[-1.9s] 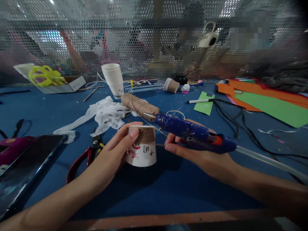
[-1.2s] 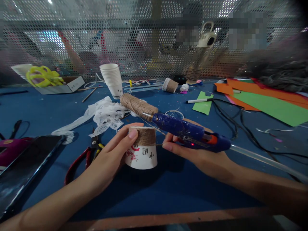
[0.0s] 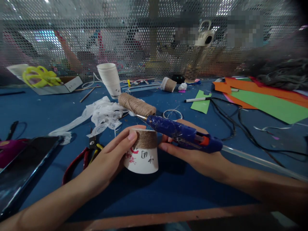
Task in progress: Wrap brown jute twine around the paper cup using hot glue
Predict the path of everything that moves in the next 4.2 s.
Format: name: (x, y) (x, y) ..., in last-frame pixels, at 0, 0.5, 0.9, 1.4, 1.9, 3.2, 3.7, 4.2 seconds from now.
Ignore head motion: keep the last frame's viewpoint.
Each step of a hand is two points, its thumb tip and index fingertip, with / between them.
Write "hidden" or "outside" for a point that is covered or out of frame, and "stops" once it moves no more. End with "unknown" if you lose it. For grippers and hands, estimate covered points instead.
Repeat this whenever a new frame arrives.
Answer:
twine-wrapped white paper cup: (142, 152) (142, 153) (137, 151) (131, 145) (139, 163) (127, 139) stops
blue hot glue gun: (183, 135) (181, 135) (180, 135) (184, 124) (187, 122) (190, 143) stops
left hand: (140, 129)/(146, 129) (140, 129)/(147, 128) (139, 131)/(146, 130) (130, 123)/(140, 124) (143, 135)/(154, 138) (119, 121)/(129, 117) (122, 122)/(130, 118) (122, 121)/(129, 118)
right hand: (159, 146)/(169, 142) (159, 146)/(167, 142) (158, 150)/(164, 140) (163, 133)/(167, 131) (167, 130)/(169, 124) (169, 147)/(181, 155) (169, 148)/(180, 156) (171, 151)/(183, 156)

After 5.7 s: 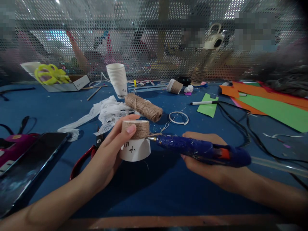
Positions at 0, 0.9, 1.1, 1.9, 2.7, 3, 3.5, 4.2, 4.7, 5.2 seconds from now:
twine-wrapped white paper cup: (136, 141) (136, 140) (135, 140) (136, 142) (134, 141) (137, 141) (145, 150) stops
blue hot glue gun: (200, 150) (201, 148) (202, 149) (200, 150) (199, 148) (215, 146) (193, 134) (201, 133) (198, 131) (196, 131)
left hand: (137, 125)/(138, 116) (134, 120)/(139, 116) (132, 121)/(139, 116) (135, 122)/(139, 121) (129, 118)/(137, 119) (134, 119)/(141, 121) (147, 129)/(148, 130) stops
right hand: (182, 156)/(194, 161) (183, 155)/(191, 161) (183, 154)/(192, 160) (183, 157)/(196, 162) (183, 155)/(195, 160) (182, 149)/(195, 154) (167, 149)/(168, 138) (169, 144)/(176, 142) (168, 142)/(173, 140) (167, 143)/(172, 141)

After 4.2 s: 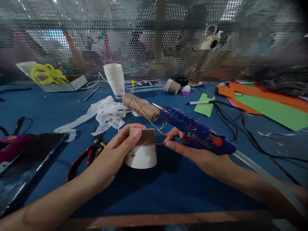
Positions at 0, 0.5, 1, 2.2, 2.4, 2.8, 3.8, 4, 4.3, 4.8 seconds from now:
blue hot glue gun: (196, 132) (193, 130) (192, 130) (187, 132) (186, 132) (185, 133) (184, 133) (185, 133) (185, 134) (187, 139)
left hand: (143, 128)/(145, 129) (142, 127)/(145, 129) (143, 128)/(146, 129) (144, 128)/(146, 131) (143, 129)/(146, 131) (143, 129)/(147, 132) (143, 126)/(151, 131) (142, 126)/(148, 128) (138, 126)/(149, 134) (148, 137)/(148, 135)
right hand: (165, 143)/(172, 142) (164, 141)/(169, 139) (163, 142)/(169, 140) (163, 144)/(167, 140) (163, 145)/(167, 140) (163, 145)/(167, 140) (162, 146)/(167, 138) (163, 145)/(168, 140) (163, 145)/(169, 140) (164, 150)/(169, 144)

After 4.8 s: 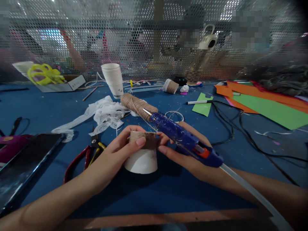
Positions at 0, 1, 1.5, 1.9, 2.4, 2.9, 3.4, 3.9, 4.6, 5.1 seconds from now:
twine-wrapped white paper cup: (142, 153) (140, 159) (135, 144) (131, 141) (128, 140) (129, 141) (128, 141) (127, 141) (127, 141) (126, 139)
blue hot glue gun: (183, 139) (188, 127) (191, 129) (192, 130) (192, 141) (193, 145) (192, 145) (192, 145) (191, 147) (190, 144)
left hand: (144, 137)/(145, 135) (144, 136)/(150, 140) (135, 126)/(147, 133) (130, 123)/(145, 130) (128, 122)/(140, 126) (124, 121)/(132, 120) (125, 122)/(130, 119) (126, 123)/(130, 118) (123, 120)/(131, 117) (125, 121)/(134, 118)
right hand: (161, 150)/(166, 144) (163, 138)/(165, 134) unknown

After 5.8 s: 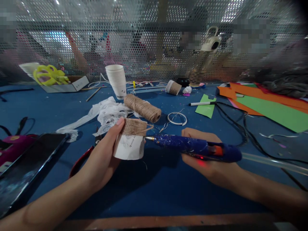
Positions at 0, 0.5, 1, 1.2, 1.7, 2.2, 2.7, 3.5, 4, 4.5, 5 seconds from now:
twine-wrapped white paper cup: (131, 139) (132, 139) (131, 138) (132, 139) (130, 138) (132, 139) (132, 137) (149, 157) (149, 159) (143, 148) (142, 145)
blue hot glue gun: (195, 147) (196, 147) (194, 147) (195, 147) (194, 145) (196, 147) (208, 137) (192, 121) (189, 125) (191, 126) (192, 127)
left hand: (131, 121)/(140, 118) (130, 119)/(138, 119) (130, 120)/(137, 118) (131, 119)/(138, 119) (123, 118)/(135, 118) (127, 119)/(134, 119) (126, 117)/(137, 118) (150, 135)/(156, 135) (152, 136)/(156, 137) (146, 128)/(144, 129) (143, 126)/(141, 126)
right hand: (181, 150)/(195, 155) (181, 151)/(196, 156) (181, 149)/(197, 155) (180, 151)/(196, 156) (181, 150)/(193, 154) (181, 151)/(194, 156) (179, 139)/(185, 143) (175, 127)/(163, 130) (171, 131)/(165, 131) (164, 142)/(168, 133) (164, 144)/(168, 140)

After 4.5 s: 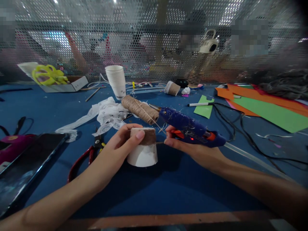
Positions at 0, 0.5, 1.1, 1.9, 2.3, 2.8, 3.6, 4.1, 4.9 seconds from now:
twine-wrapped white paper cup: (143, 148) (142, 145) (145, 147) (149, 148) (150, 149) (150, 149) (148, 148) (148, 148) (155, 170)
blue hot glue gun: (190, 126) (190, 127) (190, 126) (185, 125) (184, 126) (185, 125) (183, 129) (184, 129) (186, 123)
left hand: (145, 128)/(144, 129) (143, 126)/(141, 126) (143, 129)/(145, 127) (144, 131)/(147, 127) (144, 133)/(147, 127) (144, 134)/(148, 127) (149, 135)/(149, 126) (150, 138)/(150, 125) (160, 158)/(164, 140)
right hand: (163, 141)/(168, 133) (163, 143)/(167, 140) (163, 140)/(168, 140) (164, 141)/(162, 139) (163, 140)/(161, 139) (163, 141)/(162, 140) (163, 141)/(163, 134) (163, 142)/(162, 126) (165, 129)/(158, 136)

